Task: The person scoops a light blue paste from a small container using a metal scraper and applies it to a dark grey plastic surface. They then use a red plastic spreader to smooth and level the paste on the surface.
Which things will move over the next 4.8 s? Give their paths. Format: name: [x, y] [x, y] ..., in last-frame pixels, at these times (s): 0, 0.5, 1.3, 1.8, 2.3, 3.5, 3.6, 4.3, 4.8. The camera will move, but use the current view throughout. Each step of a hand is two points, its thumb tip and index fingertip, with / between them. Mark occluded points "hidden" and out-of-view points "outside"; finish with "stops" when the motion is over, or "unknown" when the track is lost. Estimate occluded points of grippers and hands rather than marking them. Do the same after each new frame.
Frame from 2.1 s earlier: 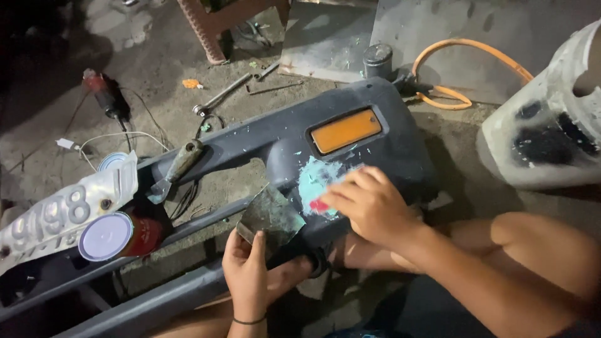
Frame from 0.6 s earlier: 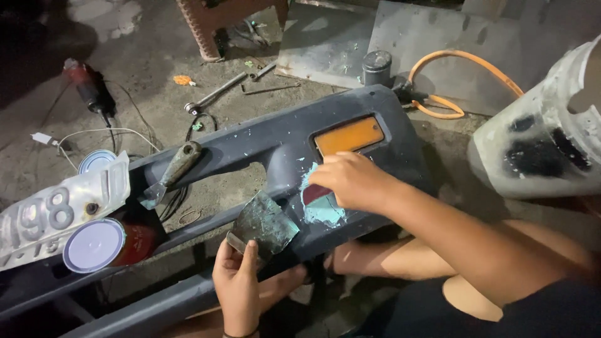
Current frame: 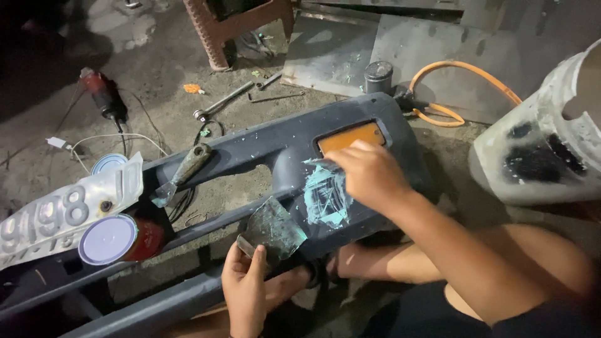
red plastic spreader: [329, 163] [330, 196] [354, 190] [336, 226] [336, 208] [347, 187] [344, 186] [347, 184] [331, 195]
wide metal scraper blade: [272, 231] [276, 229] [281, 233] [287, 222] [272, 223] [278, 220] [280, 220] [288, 227] [285, 231]
left hand: [259, 246]/[257, 261] [265, 243]/[268, 237] [269, 248]/[265, 231] [275, 239]/[273, 222] [259, 243]/[257, 229] [265, 234]/[268, 242] [270, 237]/[272, 236] [278, 238]/[280, 234] [273, 244]/[275, 237]
right hand: [359, 161]/[327, 155] [356, 196]/[327, 197] [361, 180]/[359, 168] [353, 235]/[327, 211] [347, 214]/[341, 209] [354, 195]/[338, 190] [343, 199]/[330, 194] [345, 195]/[329, 189] [353, 193]/[330, 193]

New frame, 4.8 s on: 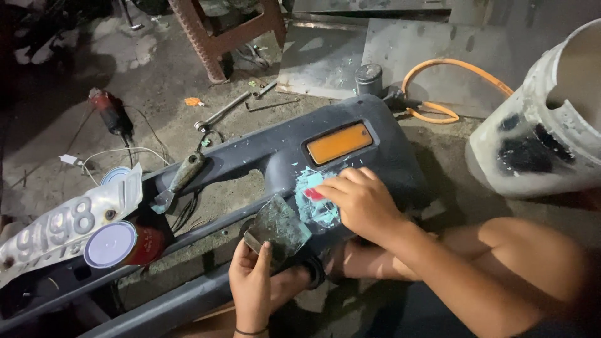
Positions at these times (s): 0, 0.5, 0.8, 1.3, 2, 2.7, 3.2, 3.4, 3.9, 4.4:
red plastic spreader: [317, 193] [339, 219] [313, 182] [306, 169] [309, 185] [314, 207] [307, 224] [308, 218] [305, 214] [329, 189]
wide metal scraper blade: [277, 230] [259, 232] [267, 238] [270, 232] [266, 233] [272, 226] [263, 226] [252, 224] [276, 227] [255, 220]
left hand: [266, 243]/[268, 236] [247, 245]/[252, 249] [256, 252]/[248, 235] [258, 246]/[246, 229] [255, 247]/[257, 251] [261, 240]/[259, 229] [253, 243]/[251, 225] [244, 240]/[242, 221] [267, 240]/[268, 227] [247, 237]/[248, 247]
right hand: [339, 190]/[316, 192] [354, 226]/[331, 224] [337, 174]/[318, 172] [327, 154]/[312, 165] [337, 173]/[319, 180] [326, 216]/[325, 202] [322, 230]/[315, 224] [337, 218]/[320, 213] [341, 206]/[310, 210] [337, 193]/[324, 192]

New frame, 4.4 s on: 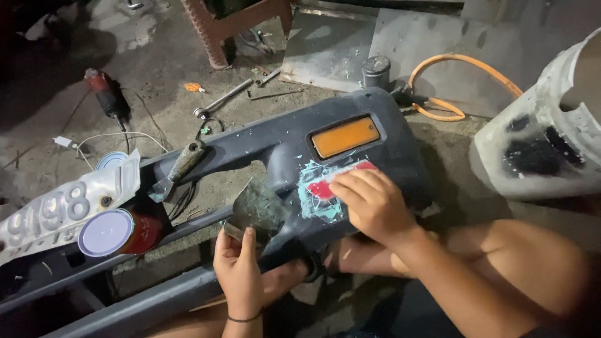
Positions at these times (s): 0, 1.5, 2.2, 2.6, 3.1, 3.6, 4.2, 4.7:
red plastic spreader: [334, 183] [344, 211] [335, 219] [322, 155] [308, 165] [310, 179] [332, 197] [310, 209]
wide metal scraper blade: [256, 212] [265, 226] [271, 225] [277, 231] [276, 228] [272, 228] [270, 228] [273, 211]
left hand: [248, 229]/[249, 239] [256, 239]/[257, 241] [261, 240]/[262, 238] [265, 244]/[264, 231] [265, 241]/[264, 233] [260, 241]/[261, 234] [259, 241]/[253, 223] [264, 229]/[262, 212]
right hand: [343, 188]/[329, 186] [339, 228]/[333, 222] [350, 215]/[337, 223] [332, 146]/[320, 143] [333, 154]/[315, 161] [336, 166]/[314, 173] [344, 188]/[332, 181] [328, 223]/[319, 215]

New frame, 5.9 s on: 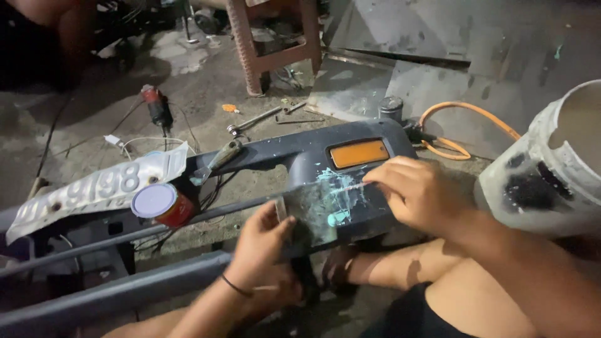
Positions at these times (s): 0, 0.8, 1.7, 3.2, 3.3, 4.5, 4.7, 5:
red plastic spreader: [351, 187] [337, 155] [334, 200] [331, 189] [333, 195] [324, 183] [339, 189] [354, 213]
wide metal scraper blade: [308, 215] [291, 157] [279, 168] [266, 194] [268, 197] [277, 164] [284, 166] [296, 179]
left hand: [294, 219]/[295, 204] [273, 160]/[279, 144] [268, 168]/[274, 158] [254, 195]/[260, 181] [257, 199]/[262, 186] [267, 161]/[270, 152] [273, 161]/[277, 152] [286, 178]/[282, 179]
right hand: [383, 181]/[367, 182] [343, 143]/[328, 133] [347, 206]/[339, 202] [352, 187]/[334, 185] [350, 195]/[333, 193] [336, 176]/[327, 180] [334, 196]/[329, 197] [363, 219]/[346, 220]

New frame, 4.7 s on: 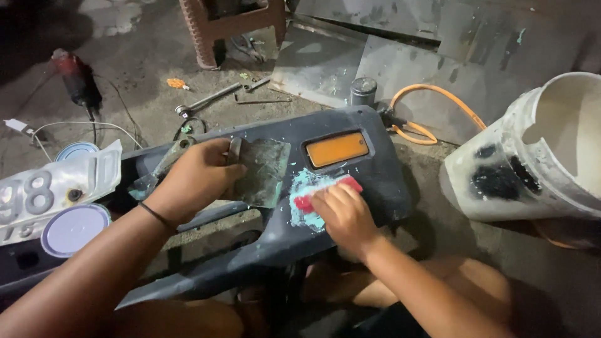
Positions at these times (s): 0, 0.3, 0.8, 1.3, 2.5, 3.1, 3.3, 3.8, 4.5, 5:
red plastic spreader: [322, 193] [338, 219] [335, 194] [336, 187] [343, 173] [323, 189] [317, 188] [328, 202] [338, 215] [327, 198]
wide metal scraper blade: [259, 172] [272, 183] [294, 176] [281, 174] [294, 176] [289, 158] [261, 135] [255, 164] [270, 188] [280, 156]
left hand: [246, 168]/[248, 153] [260, 182]/[255, 184] [279, 182]/[281, 172] [263, 180]/[270, 167] [283, 172]/[280, 168] [283, 164]/[276, 150] [248, 140]/[242, 129] [239, 164]/[228, 135] [256, 186]/[247, 163] [265, 162]/[266, 151]
right hand: [316, 202]/[311, 202] [347, 226]/[329, 228] [335, 210]/[344, 199] [351, 202]/[342, 189] [353, 171]/[350, 155] [336, 183]/[323, 172] [335, 192]/[321, 188] [343, 202]/[329, 197] [364, 215]/[340, 210] [329, 205]/[323, 191]

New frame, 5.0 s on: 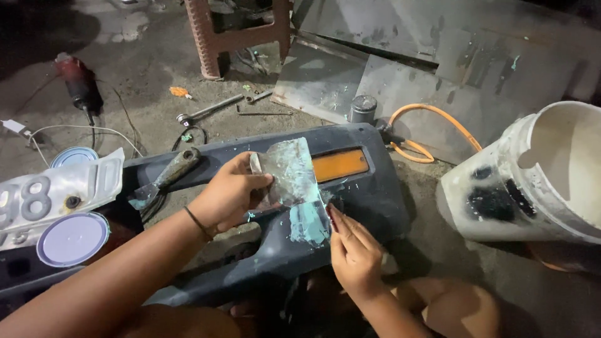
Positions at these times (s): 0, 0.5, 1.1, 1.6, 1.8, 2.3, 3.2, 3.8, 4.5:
red plastic spreader: [332, 218] [324, 196] [331, 208] [307, 240] [325, 216] [339, 236] [349, 195] [335, 201] [321, 251]
wide metal scraper blade: [285, 174] [262, 186] [272, 182] [286, 177] [271, 163] [260, 174] [288, 178] [282, 176] [273, 187]
left hand: [271, 179]/[271, 168] [249, 183]/[247, 171] [257, 182]/[258, 172] [266, 177]/[267, 170] [251, 172]/[255, 153] [245, 177]/[247, 165] [277, 181]/[277, 172] [264, 177]/[263, 171] [260, 185]/[262, 172]
right hand: [333, 225]/[328, 211] [335, 205]/[315, 199] [352, 222]/[339, 211] [331, 237]/[309, 238] [346, 224]/[329, 221] [352, 241]/[333, 237] [354, 214]/[352, 198] [356, 213]/[344, 201] [334, 248]/[322, 246]

